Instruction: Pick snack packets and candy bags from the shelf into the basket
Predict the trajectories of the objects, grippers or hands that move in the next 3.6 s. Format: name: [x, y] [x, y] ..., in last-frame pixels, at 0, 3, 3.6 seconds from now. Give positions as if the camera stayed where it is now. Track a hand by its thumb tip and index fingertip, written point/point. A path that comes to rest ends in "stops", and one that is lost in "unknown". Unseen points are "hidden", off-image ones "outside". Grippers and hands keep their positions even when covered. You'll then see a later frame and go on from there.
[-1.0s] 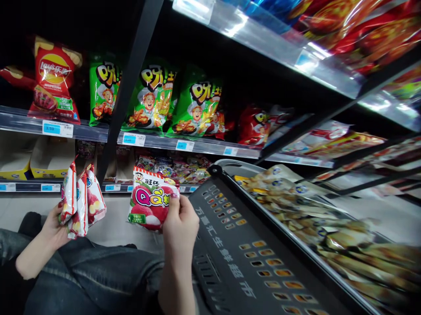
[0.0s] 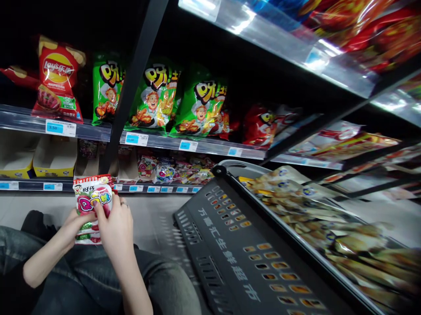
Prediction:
bunch of red and white QQ candy bags: [89, 229] [94, 222] [92, 213]
left hand: [100, 213]/[100, 205] [89, 214]/[90, 209] [86, 202]/[87, 198]
right hand: [100, 201]/[104, 197] [126, 191]/[123, 194] [105, 202]/[105, 203]

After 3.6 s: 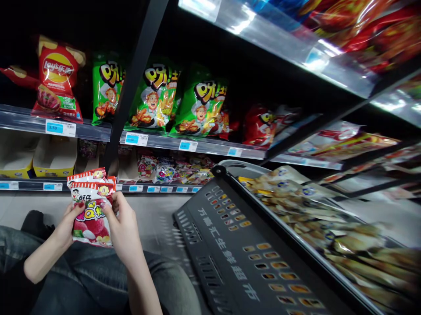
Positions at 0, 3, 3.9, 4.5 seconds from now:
bunch of red and white QQ candy bags: [92, 213] [102, 211] [95, 211] [93, 203]
left hand: [86, 202]/[87, 198] [89, 202]/[100, 197] [97, 205]/[96, 203] [75, 190]/[90, 192]
right hand: [105, 202]/[105, 203] [124, 189]/[117, 188] [102, 201]/[107, 196] [144, 195]/[138, 200]

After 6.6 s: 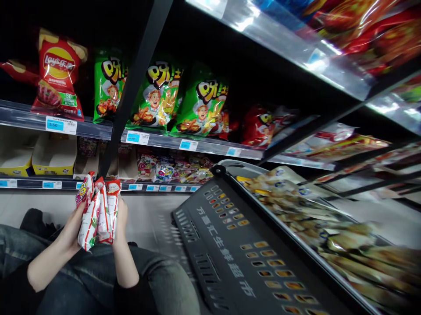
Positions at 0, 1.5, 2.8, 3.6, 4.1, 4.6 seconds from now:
bunch of red and white QQ candy bags: [98, 211] [94, 201] [89, 188] [86, 210] [97, 223] [89, 205]
red and white QQ candy bag: hidden hidden [163, 205] [138, 205] [120, 209] [134, 213]
left hand: [90, 202]/[96, 197] [89, 196]/[91, 195] [76, 197]/[81, 188] [79, 202]/[86, 199] [91, 212]/[96, 211] [84, 199]/[88, 195]

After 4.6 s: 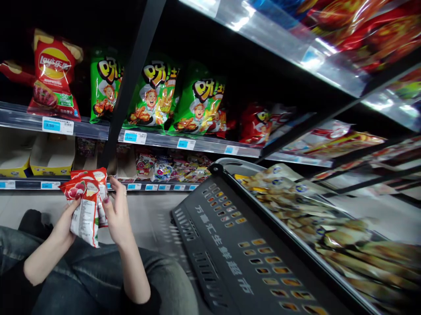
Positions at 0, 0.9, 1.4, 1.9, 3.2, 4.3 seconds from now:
bunch of red and white QQ candy bags: [86, 206] [87, 201] [88, 203] [88, 203] [88, 204] [83, 189]
red and white QQ candy bag: [131, 213] [169, 226] [166, 212] hidden [173, 219] [102, 209]
left hand: [82, 200]/[85, 196] [80, 195]/[83, 193] [82, 197]/[85, 194] [83, 198]/[87, 196] [85, 199]/[87, 198] [90, 206]/[89, 205]
right hand: [100, 198]/[106, 181] [148, 203]/[142, 208] [144, 192]/[146, 199] unknown

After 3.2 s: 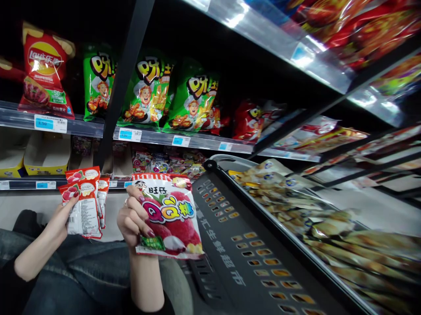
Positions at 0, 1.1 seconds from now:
bunch of red and white QQ candy bags: [84, 203] [78, 188]
red and white QQ candy bag: [167, 215] [98, 207]
left hand: [80, 198]/[83, 197] [85, 205]/[85, 204]
right hand: [140, 191]/[141, 201] [79, 207]/[72, 204]

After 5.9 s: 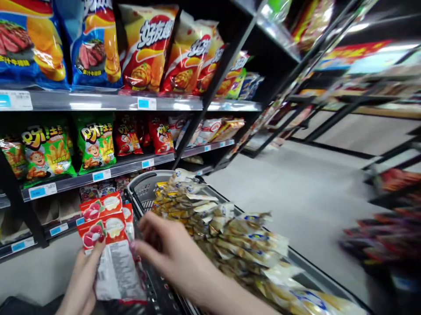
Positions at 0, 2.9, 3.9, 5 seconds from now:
bunch of red and white QQ candy bags: [112, 249] [100, 263] [76, 245] outside
red and white QQ candy bag: hidden [195, 248] [85, 292] outside
left hand: [106, 234]/[107, 229] [98, 261]/[100, 265] [68, 281]/[72, 259] outside
right hand: [133, 238]/[141, 236] [196, 222]/[177, 202] [82, 265]/[83, 267] outside

